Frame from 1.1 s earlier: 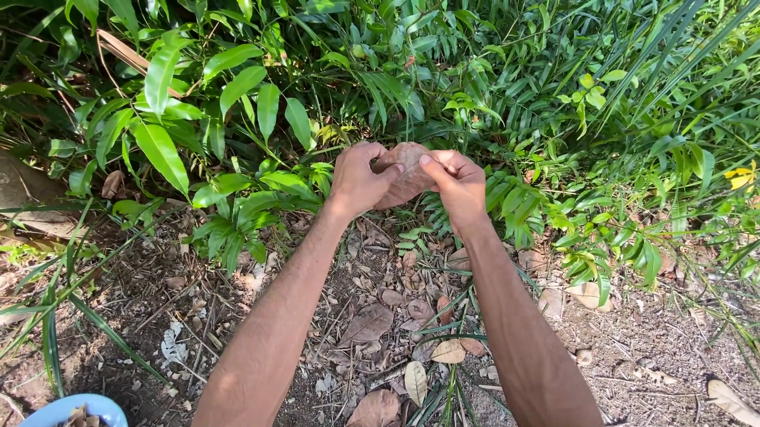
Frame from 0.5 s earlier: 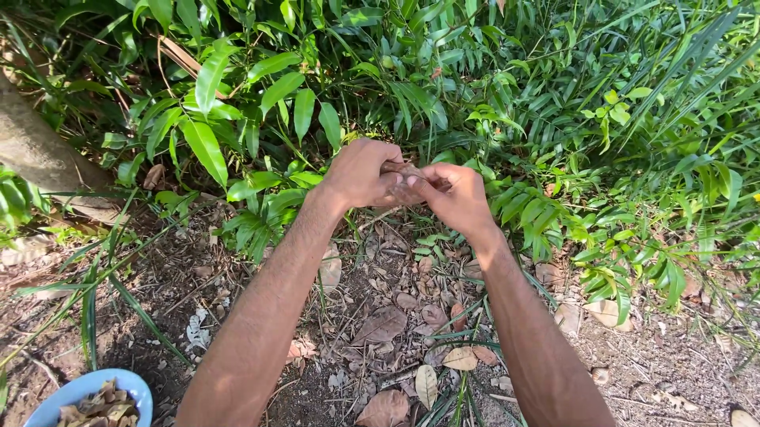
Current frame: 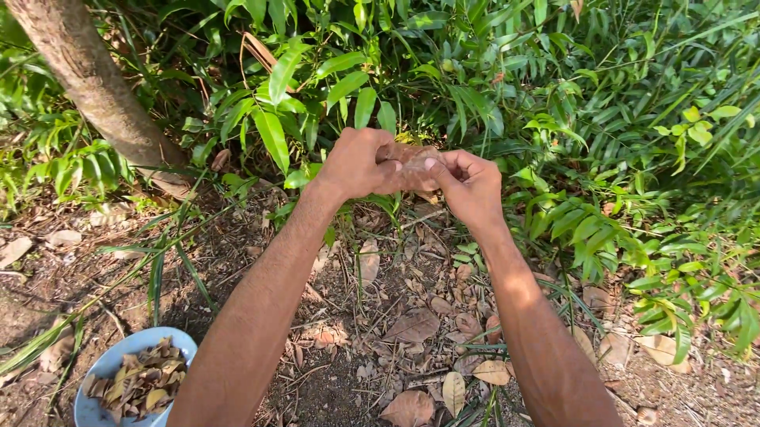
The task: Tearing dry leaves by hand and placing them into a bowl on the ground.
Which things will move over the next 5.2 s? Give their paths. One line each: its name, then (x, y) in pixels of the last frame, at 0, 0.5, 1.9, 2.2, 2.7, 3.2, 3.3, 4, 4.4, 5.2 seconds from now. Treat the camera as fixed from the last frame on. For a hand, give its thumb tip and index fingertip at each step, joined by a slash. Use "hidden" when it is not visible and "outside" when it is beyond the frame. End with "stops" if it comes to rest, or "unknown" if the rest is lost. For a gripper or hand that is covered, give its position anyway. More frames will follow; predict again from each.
dry brown leaf: (411, 167) (412, 159) (326, 164) (295, 174) (275, 189) (225, 189) (212, 188) (173, 212) (158, 231) (137, 257)
left hand: (395, 164)/(388, 160) (408, 149)/(409, 146) (327, 149)/(323, 159) (300, 160)/(291, 180) (276, 164)/(270, 177) (222, 168)/(215, 168) (209, 168)/(204, 168) (178, 187)/(175, 193) (156, 215)/(154, 211) (133, 255)/(131, 254)
right hand: (426, 159)/(427, 166) (419, 158)/(423, 147) (328, 169)/(336, 154) (302, 178)/(309, 162) (293, 183)/(284, 176) (241, 179)/(236, 170) (227, 180)/(224, 172) (174, 193)/(173, 191) (162, 214)/(164, 213) (140, 245)/(145, 244)

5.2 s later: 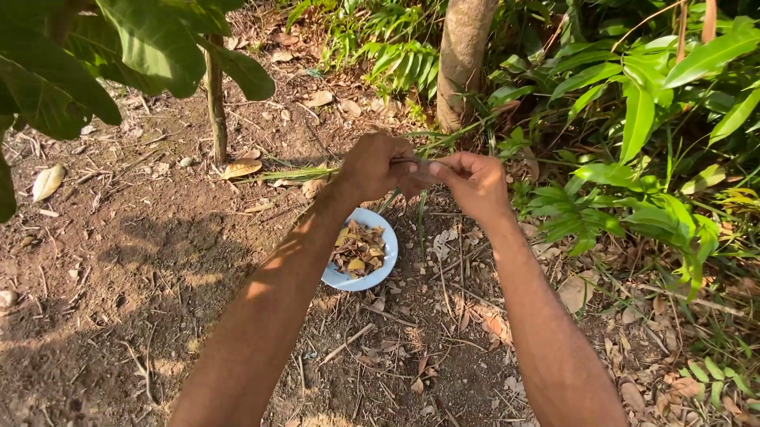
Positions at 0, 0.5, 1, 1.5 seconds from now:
dry brown leaf: (418, 173) (410, 175) (399, 177) (386, 195)
left hand: (413, 169)/(412, 167) (402, 170)/(404, 173) (393, 173)/(391, 178) (379, 185)/(380, 188)
right hand: (431, 166)/(433, 167) (423, 160)/(423, 161) (407, 161)/(409, 165) (396, 177)/(399, 180)

